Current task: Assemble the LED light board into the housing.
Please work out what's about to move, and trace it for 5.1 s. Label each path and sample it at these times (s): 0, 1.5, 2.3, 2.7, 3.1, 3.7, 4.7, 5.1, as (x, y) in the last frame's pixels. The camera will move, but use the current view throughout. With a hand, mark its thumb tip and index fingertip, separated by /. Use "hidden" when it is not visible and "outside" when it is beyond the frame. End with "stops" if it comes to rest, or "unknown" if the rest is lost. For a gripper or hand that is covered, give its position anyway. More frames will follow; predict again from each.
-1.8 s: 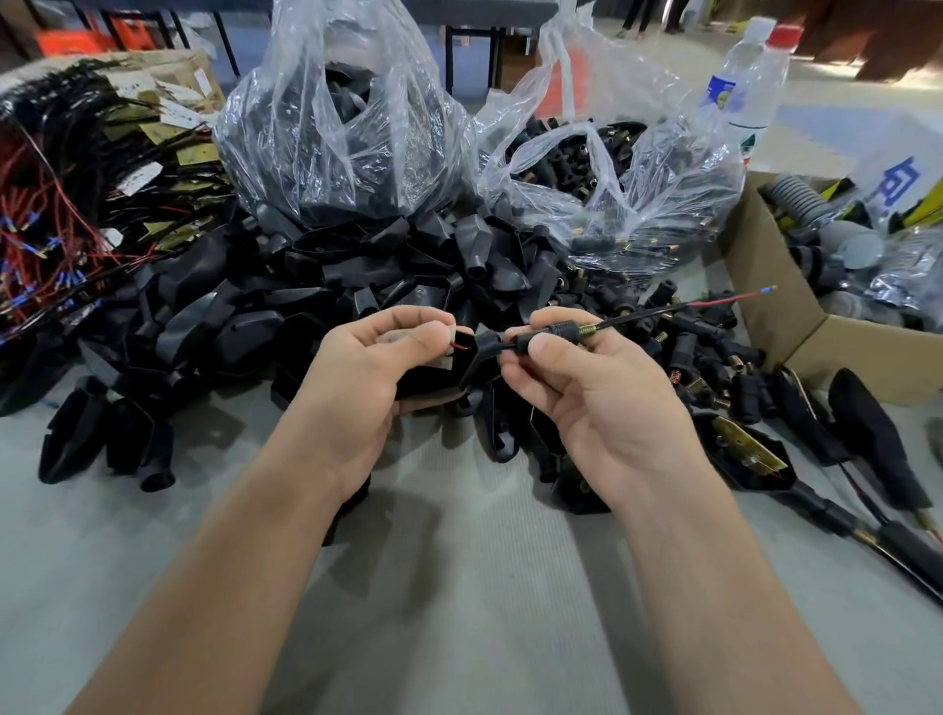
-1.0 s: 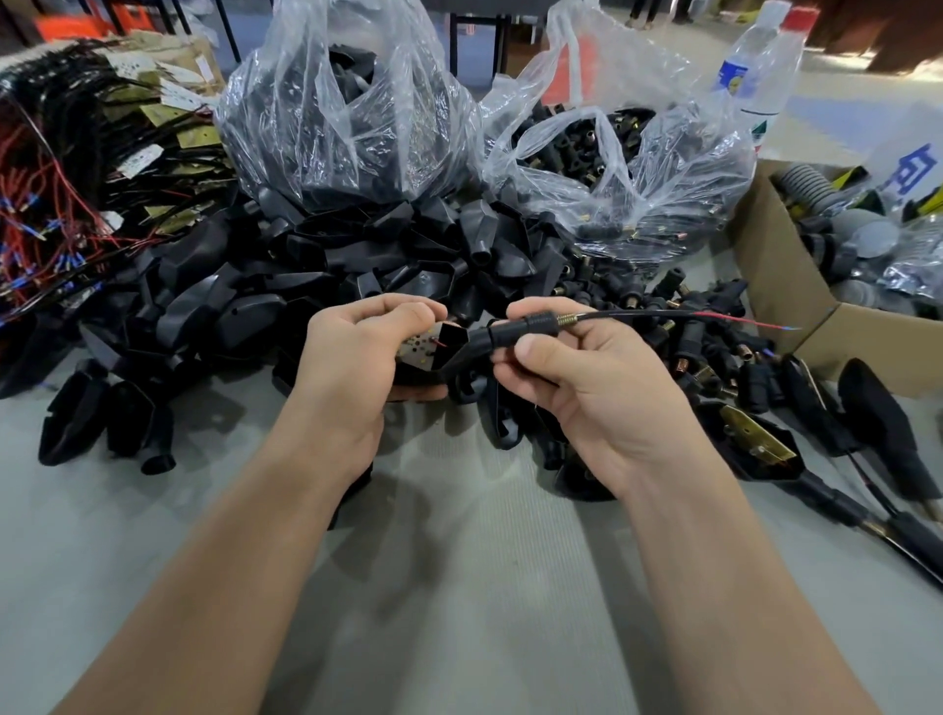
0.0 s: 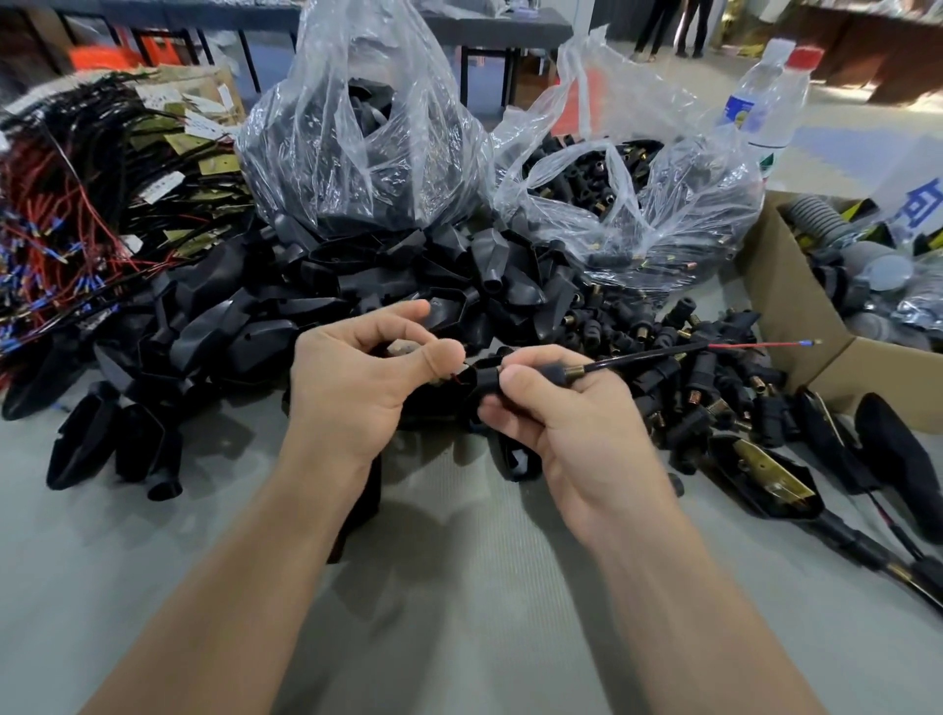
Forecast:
black lamp housing with LED board, stem and cable: (466, 383) (469, 349) (479, 349) (474, 358) (473, 354) (480, 355) (478, 358) (452, 334)
left hand: (468, 348)/(445, 343) (446, 339)/(470, 336) (465, 343)/(464, 326) (453, 353)/(465, 346) (460, 350)/(456, 327) (470, 352)/(479, 336) (450, 313)/(490, 340) (476, 359)/(498, 331)
right hand: (499, 379)/(502, 371) (538, 353)/(542, 330) (545, 348)/(552, 328) (535, 379)/(551, 336) (531, 363)/(545, 332) (540, 340)/(553, 327) (538, 341)/(548, 343) (498, 375)/(515, 336)

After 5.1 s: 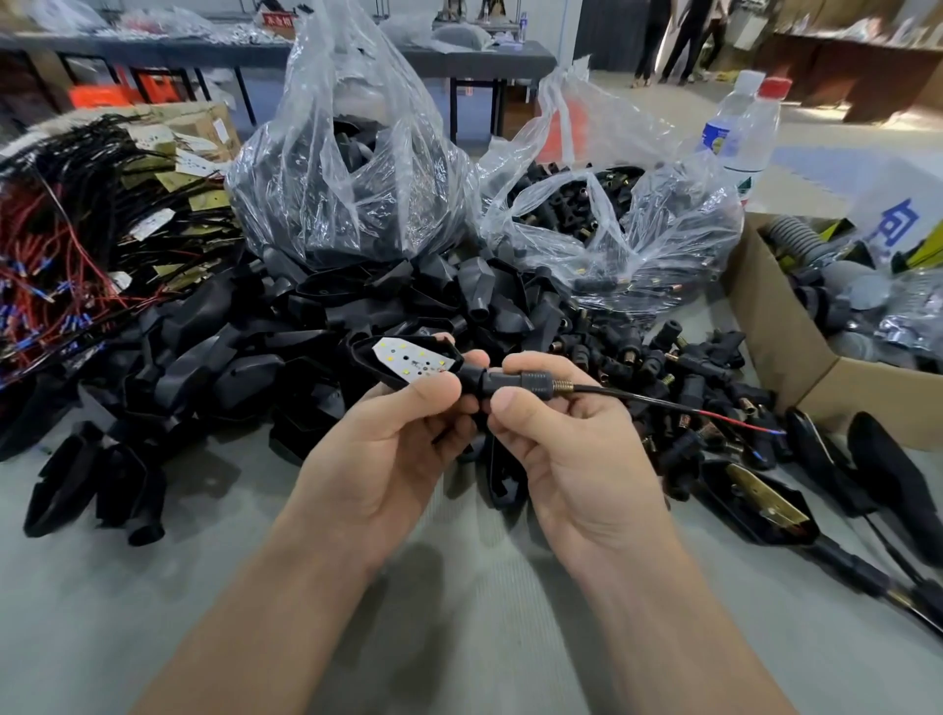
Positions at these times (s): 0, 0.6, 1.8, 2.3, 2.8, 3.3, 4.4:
black lamp housing with LED board, stem and cable: (438, 366) (429, 379) (418, 370) (414, 371) (412, 365) (420, 373) (381, 355)
left hand: (461, 390)/(484, 361) (480, 406)/(485, 375) (461, 397)/(474, 359) (464, 393)/(473, 357) (461, 399)/(475, 370) (469, 415)/(477, 386) (443, 367)/(443, 358)
right hand: (485, 406)/(500, 367) (496, 397)/(510, 364) (528, 362)/(488, 373) (528, 374)/(508, 379) (506, 402)/(502, 378) (513, 414)/(508, 386) (471, 410)/(476, 378)

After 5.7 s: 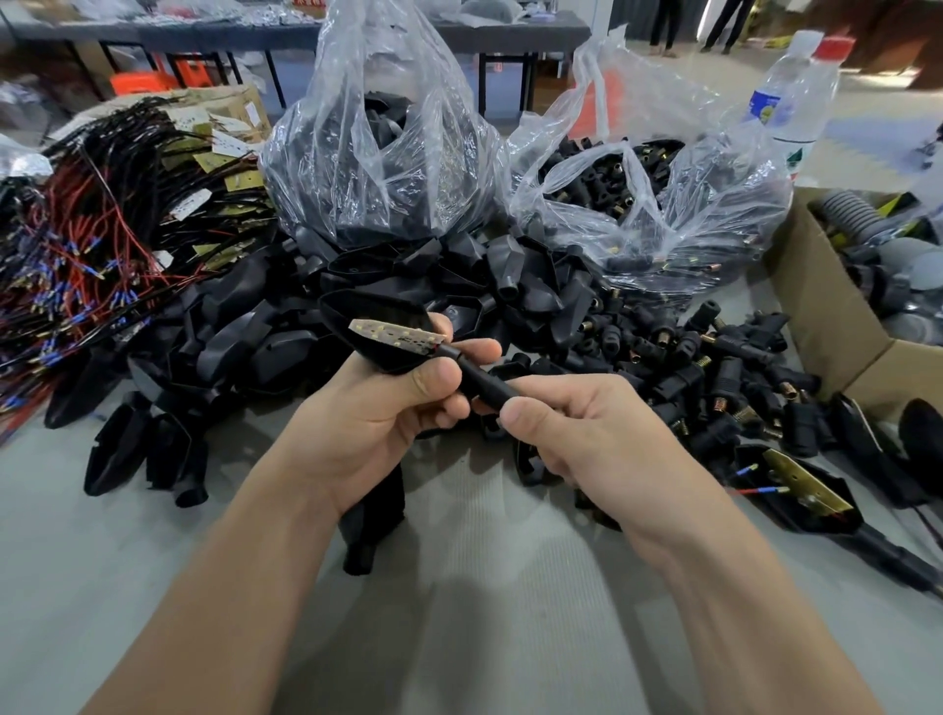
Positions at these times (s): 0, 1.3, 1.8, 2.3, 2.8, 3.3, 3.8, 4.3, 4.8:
black lamp housing with LED board, stem and cable: (418, 342) (415, 328) (412, 324) (430, 324) (438, 331) (446, 341) (445, 335) (448, 346) (437, 334)
left hand: (470, 369)/(457, 333) (445, 369)/(451, 334) (454, 329)/(465, 340) (444, 356)/(465, 329) (462, 373)/(471, 350) (470, 379)/(488, 364) (470, 371)/(490, 363) (478, 389)/(490, 378) (470, 365)/(473, 353)
right hand: (506, 403)/(496, 432) (493, 406)/(500, 411) (507, 396)/(516, 416) (527, 365)/(531, 463) (529, 381)/(516, 438) (544, 381)/(549, 454) (536, 385)/(548, 450) (534, 406)/(554, 466) (517, 415)/(512, 385)

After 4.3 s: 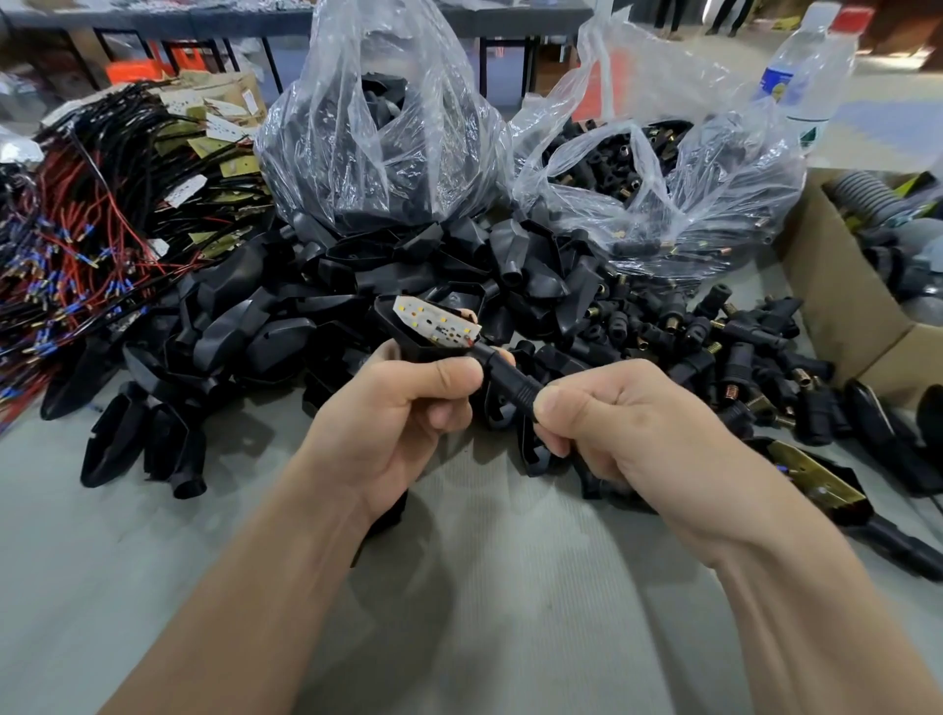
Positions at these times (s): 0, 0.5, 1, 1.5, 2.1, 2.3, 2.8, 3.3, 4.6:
black lamp housing with LED board, stem and cable: (449, 333) (437, 321) (426, 322) (437, 322) (457, 306) (453, 313) (441, 348) (439, 353) (885, 467)
left hand: (480, 378)/(493, 366) (472, 353)/(476, 340) (472, 374)/(475, 340) (473, 367)/(485, 311) (440, 315)/(456, 288) (429, 324)/(455, 297) (428, 311)/(424, 306) (438, 332)/(447, 314) (774, 396)/(825, 379)
right hand: (539, 395)/(560, 457) (521, 404)/(516, 374) (491, 386)/(484, 347) (486, 397)/(536, 382) (513, 399)/(526, 365) (507, 409)/(497, 353) (510, 408)/(485, 367) (507, 404)/(489, 356) outside

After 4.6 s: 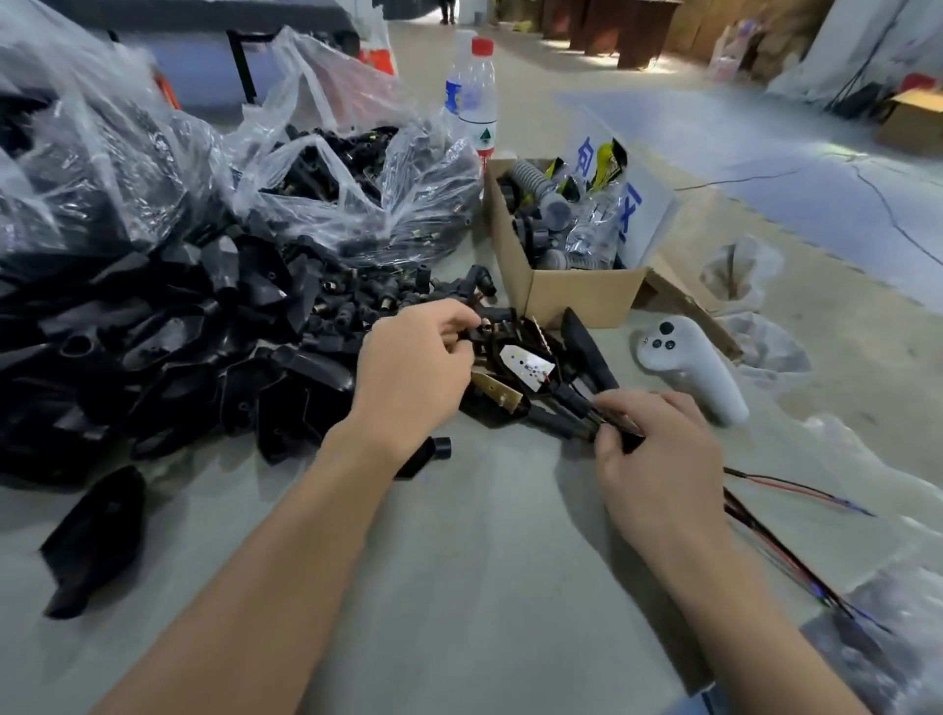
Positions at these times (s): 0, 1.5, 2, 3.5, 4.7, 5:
black lamp housing with LED board, stem and cable: (530, 370) hidden hidden hidden (550, 365) (550, 365)
white and yellow LED board with cable: hidden hidden hidden hidden outside (12, 219)
black plastic lamp housing: hidden (25, 363) (104, 356) hidden hidden hidden
left hand: (456, 340)/(483, 320) (64, 397)/(14, 308) outside outside outside outside
right hand: (608, 432)/(584, 405) (11, 365)/(22, 355) (76, 377)/(46, 344) outside outside (63, 166)/(67, 158)

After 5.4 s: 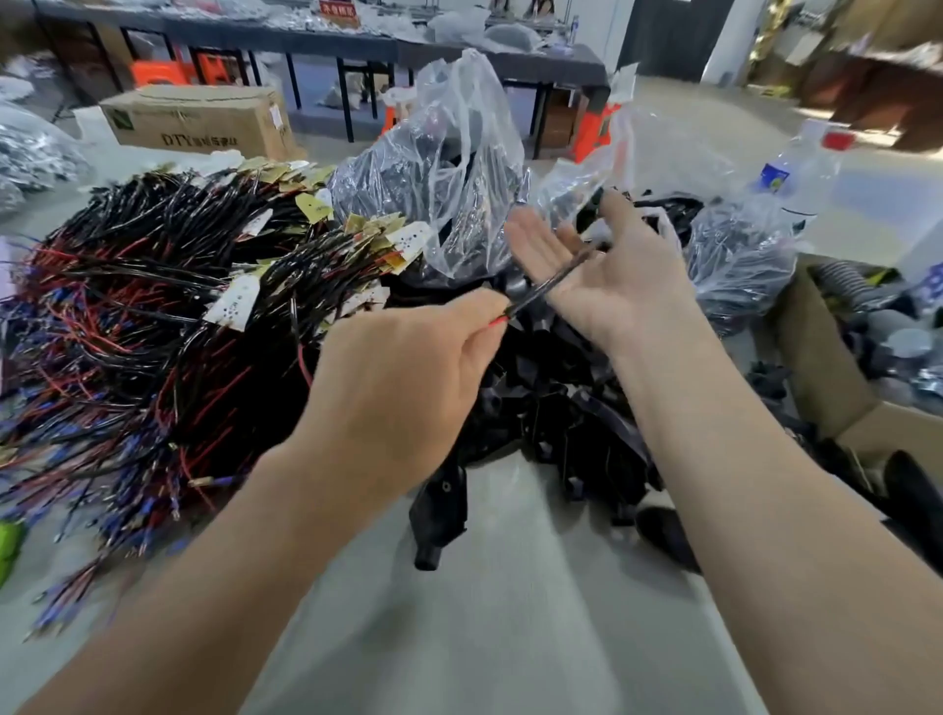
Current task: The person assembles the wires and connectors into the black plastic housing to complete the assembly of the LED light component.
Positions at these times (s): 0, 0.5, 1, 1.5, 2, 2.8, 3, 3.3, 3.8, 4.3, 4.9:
white and yellow LED board with cable: (542, 288) (651, 365) (611, 381) (640, 372) (637, 376) (660, 384) (694, 379) (725, 380) (716, 384) (693, 388) (691, 388)
black plastic lamp housing: hidden hidden (502, 406) (537, 413) (544, 386) (555, 398) (554, 412) (564, 422) (577, 427) (589, 432) (609, 422)
left hand: (495, 325)/(491, 334) (522, 427)/(548, 419) (516, 401)/(502, 391) (561, 409)/(553, 414) (567, 441)/(536, 382) (549, 438)/(564, 436) (529, 444)/(534, 435) (540, 443)/(529, 444) (554, 448)/(548, 436) (562, 455)/(558, 453) (537, 438)/(575, 453)
right hand: (583, 192)/(567, 215) (614, 283)/(597, 283) (586, 409)/(580, 395) (611, 395)/(622, 415) (610, 400)/(626, 429) (625, 415)/(618, 410) (656, 402)/(654, 398) (669, 405)/(673, 389) (652, 406)/(663, 393) (623, 415)/(631, 400) (641, 402)/(649, 390)

